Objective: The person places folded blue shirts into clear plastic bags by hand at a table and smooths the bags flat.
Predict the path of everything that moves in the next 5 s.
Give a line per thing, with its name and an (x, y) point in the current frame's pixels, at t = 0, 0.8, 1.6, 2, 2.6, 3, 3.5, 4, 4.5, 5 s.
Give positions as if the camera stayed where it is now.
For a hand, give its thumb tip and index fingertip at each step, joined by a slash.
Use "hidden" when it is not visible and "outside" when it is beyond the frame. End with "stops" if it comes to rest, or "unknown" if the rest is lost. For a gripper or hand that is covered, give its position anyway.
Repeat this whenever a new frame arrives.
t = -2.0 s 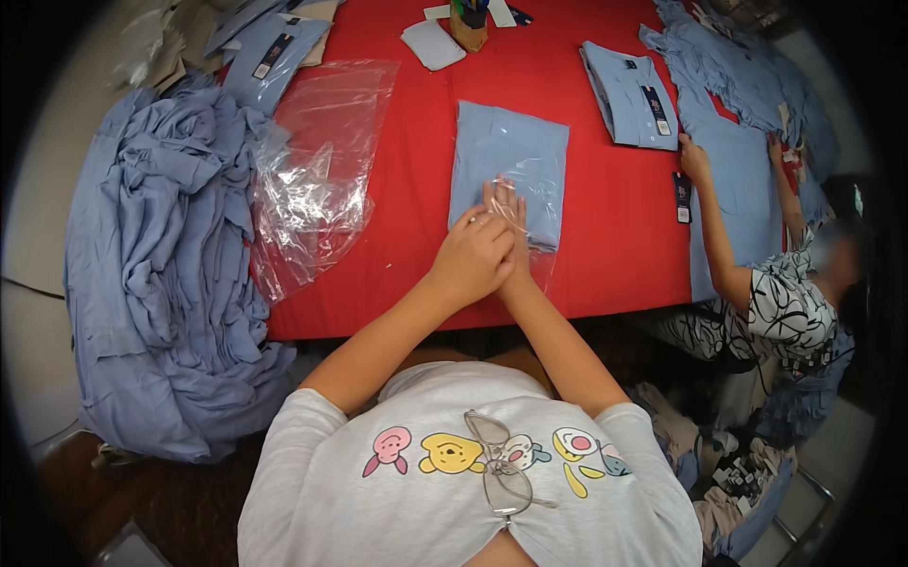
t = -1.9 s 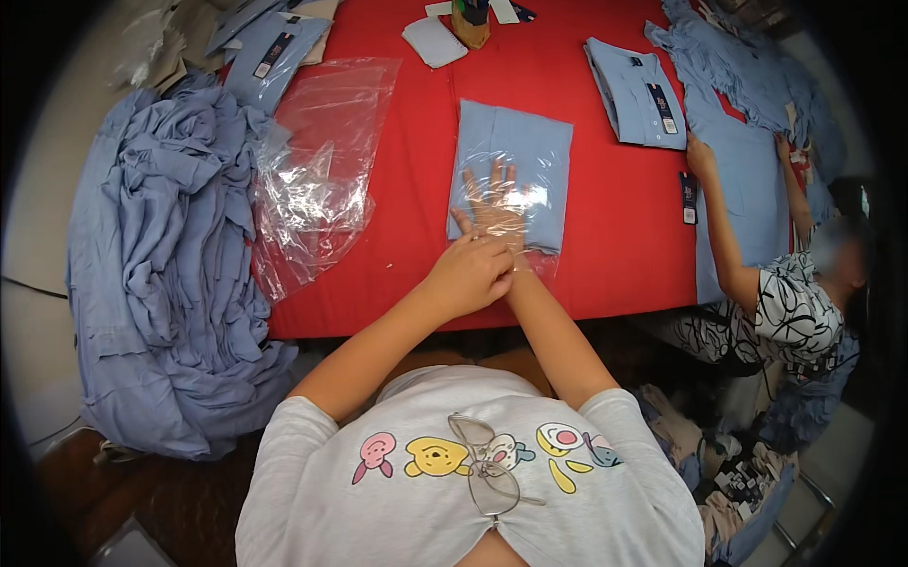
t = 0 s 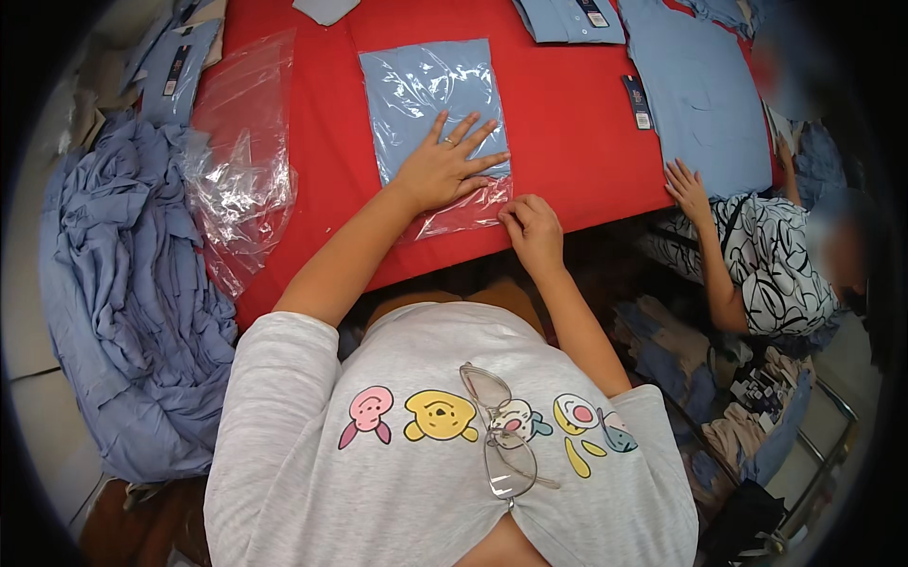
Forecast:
folded blue shirt in clear bag: (434, 113) (443, 117) hidden hidden (441, 119) (441, 125) (441, 125) (438, 133) (434, 154) (431, 150)
right hand: (504, 217)/(508, 213) (462, 236)/(466, 217) (441, 247)/(447, 232) (434, 270)/(429, 265) (431, 276)/(429, 269) (487, 274)/(469, 260) (525, 249)/(499, 204) (520, 245)/(496, 225) (513, 245)/(487, 224) (501, 182)/(495, 189)

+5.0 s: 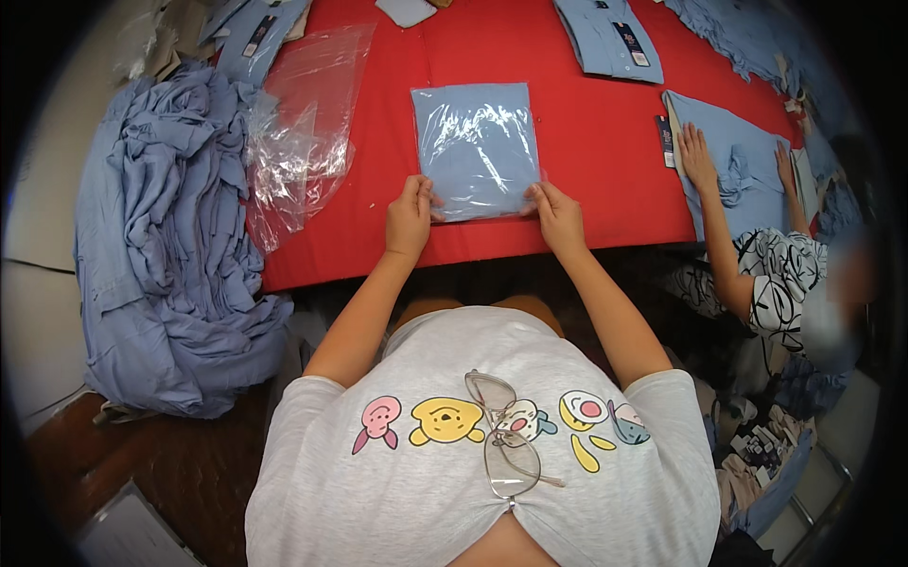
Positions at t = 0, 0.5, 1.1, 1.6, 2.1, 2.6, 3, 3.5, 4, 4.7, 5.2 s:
folded blue shirt in clear bag: (475, 150) (475, 147) (477, 141) (478, 134) (462, 149) (208, 16) (231, 13) (233, 23) stops
folded blue shirt with tag: (610, 35) (610, 35) (610, 35) (610, 35) (610, 35) (610, 35) (610, 35) (610, 35) (598, 42) (512, 178) (512, 178)
clear plastic bag: (305, 133) (305, 133) (305, 133) (305, 133) (305, 133) (305, 133) (305, 133) (305, 133) (301, 126) (269, 143) (358, 159)
clear plastic bag: hidden hidden hidden hidden hidden hidden hidden hidden hidden (323, 84) (306, 40)
left hand: (427, 183)/(431, 187) (427, 164)/(416, 138) (482, 158)/(483, 123) (470, 139)/(445, 102) (440, 105)/(428, 94) (249, 10)/outside (255, 52)/(251, 27) (295, 105)/(288, 93) (340, 194)/(323, 169) (264, 154)/(259, 150) (415, 251)/(421, 228)
right hand: (534, 188)/(527, 196) (537, 158)/(553, 142) (491, 162)/(493, 127) (502, 149)/(508, 114) (522, 129)/(523, 113) (517, 135)/(518, 133) (522, 165)/(524, 161) (616, 106)/(617, 105) (597, 62)/(596, 66) (476, 257)/(471, 276) (428, 216)/(420, 178)

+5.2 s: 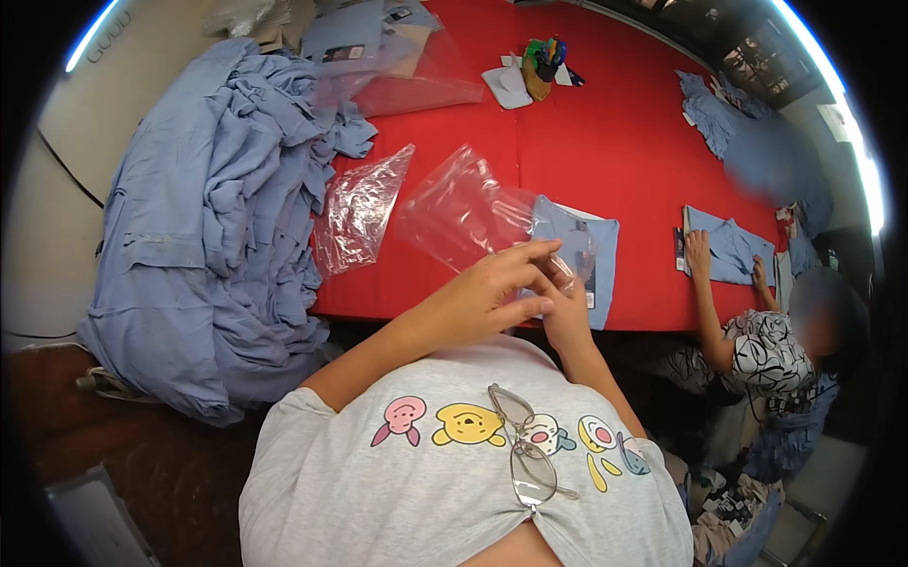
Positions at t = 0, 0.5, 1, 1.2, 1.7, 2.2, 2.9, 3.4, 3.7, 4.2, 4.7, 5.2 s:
folded blue shirt with tag: (577, 259) (577, 259) (577, 259) (577, 259) (577, 259) (577, 259) (577, 259) (577, 259) (577, 259) (560, 266) (568, 277) (568, 277)
clear plastic bag: (482, 220) (616, 326) (643, 360) (644, 363) (649, 356) (631, 307) (591, 363) (591, 377) (559, 373) (552, 360) (577, 360) (560, 356)
left hand: (545, 308)/(546, 292) (588, 331)/(579, 319) (654, 344)/(653, 325) (656, 330)/(643, 336) (659, 300)/(655, 305) (545, 241)/(553, 238) (613, 415)/(618, 385) (561, 389)/(562, 391) (515, 358)/(522, 364) (557, 224)/(560, 203) (567, 361)/(573, 339) (515, 333)/(515, 330)
right hand: (528, 283)/(522, 250) (662, 308)/(652, 304) (680, 326)/(674, 321) (681, 338)/(677, 336) (699, 335)/(706, 305) (659, 331)/(647, 329) (631, 369)/(623, 374) (601, 415)/(600, 382) (599, 378)/(597, 377) (589, 344)/(585, 341) (601, 340)/(597, 338) (602, 315)/(604, 312)

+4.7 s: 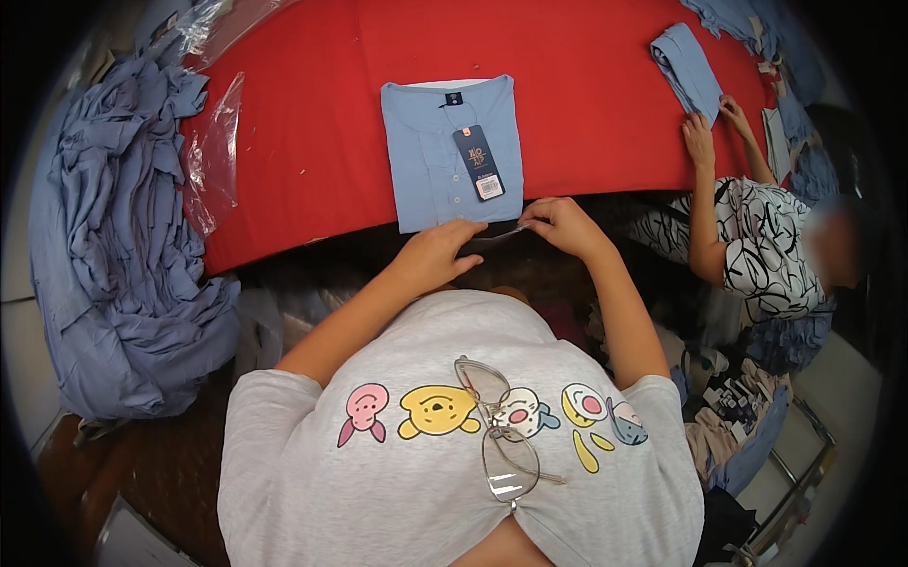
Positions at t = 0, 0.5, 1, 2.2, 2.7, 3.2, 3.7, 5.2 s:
clear plastic bag: (494, 255) (469, 252) (461, 248) (463, 258) (461, 257) (461, 256) (458, 242) (456, 207)
left hand: (478, 259)/(483, 230) (409, 233)/(409, 230) (392, 212)/(389, 211) (392, 226)/(387, 217) (391, 241)/(385, 226) (400, 241)/(392, 236) (388, 196)/(384, 191) (396, 154)/(398, 155)
right hand: (528, 225)/(525, 221) (525, 192)/(526, 188) (517, 195)/(520, 192) (517, 210)/(522, 205) (516, 213)/(518, 206) (512, 215)/(514, 207) (515, 199)/(522, 195) (520, 166)/(528, 165)

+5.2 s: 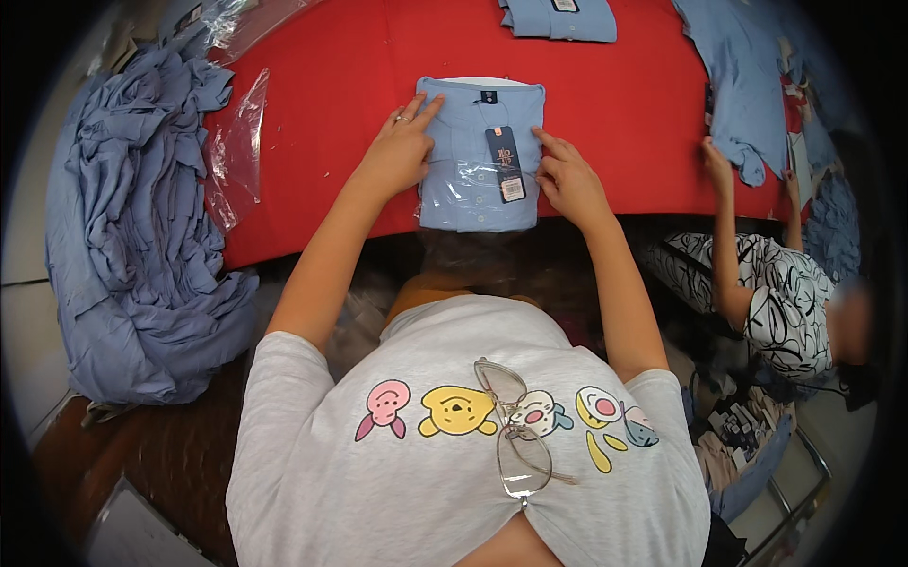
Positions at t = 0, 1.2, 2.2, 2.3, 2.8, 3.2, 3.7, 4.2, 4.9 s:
folded blue shirt with tag: (480, 156) (464, 103) (391, 91) (399, 92) (396, 95) (396, 95) (400, 99) stops
clear plastic bag: (478, 213) (464, 110) (395, 106) (401, 109) (399, 113) (399, 113) (401, 117) stops
left hand: (420, 158)/(421, 159) (372, 59)/(361, 56) (408, 145)/(387, 98) (410, 163)/(387, 114) (403, 75)/(380, 43) (406, 84)/(385, 48) (434, 147)/(441, 93) (459, 168)/(477, 138) (430, 154)/(441, 115)
right hand: (543, 174)/(550, 173) (581, 48)/(591, 42) (371, 85)/(369, 45) (373, 78)/(373, 41) (398, 66)/(412, 32) (420, 69)/(443, 37) (471, 190)/(475, 164) (476, 197)/(480, 191) (419, 211)/(422, 197)

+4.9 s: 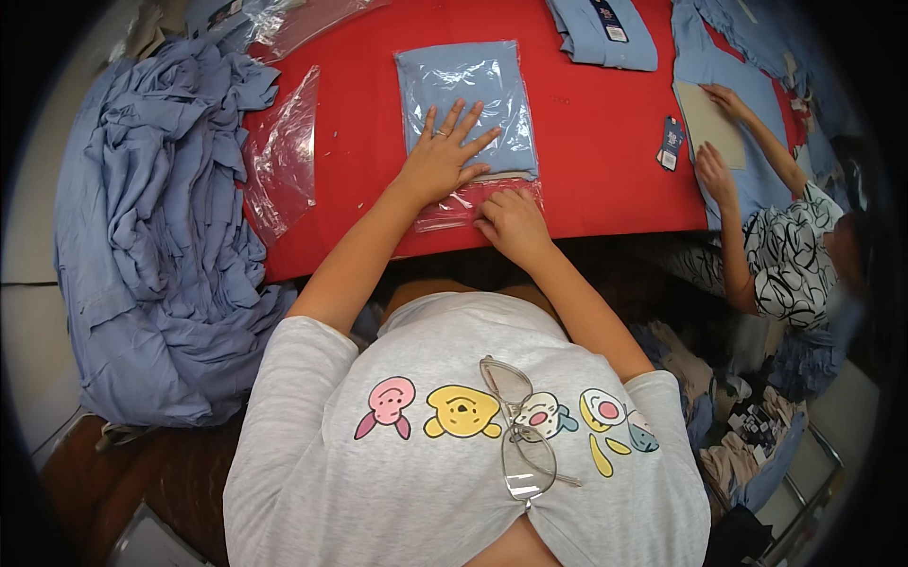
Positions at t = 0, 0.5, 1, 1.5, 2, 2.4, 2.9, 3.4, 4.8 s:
folded blue shirt with tag: (467, 113) (468, 114) (468, 115) (469, 116) (465, 124) (462, 124) (460, 119) (460, 118) (391, 111)
clear plastic bag: (470, 132) (472, 135) (473, 135) (471, 140) (467, 144) (462, 124) (460, 119) (460, 118) (391, 111)
right hand: (480, 223)/(484, 210) (488, 259)/(486, 252) (442, 239)/(441, 223) (469, 284)/(452, 273) (527, 236)/(507, 209) (528, 155)/(520, 159) (503, 130)/(513, 101) (474, 117)/(475, 81) (482, 161)/(452, 153)

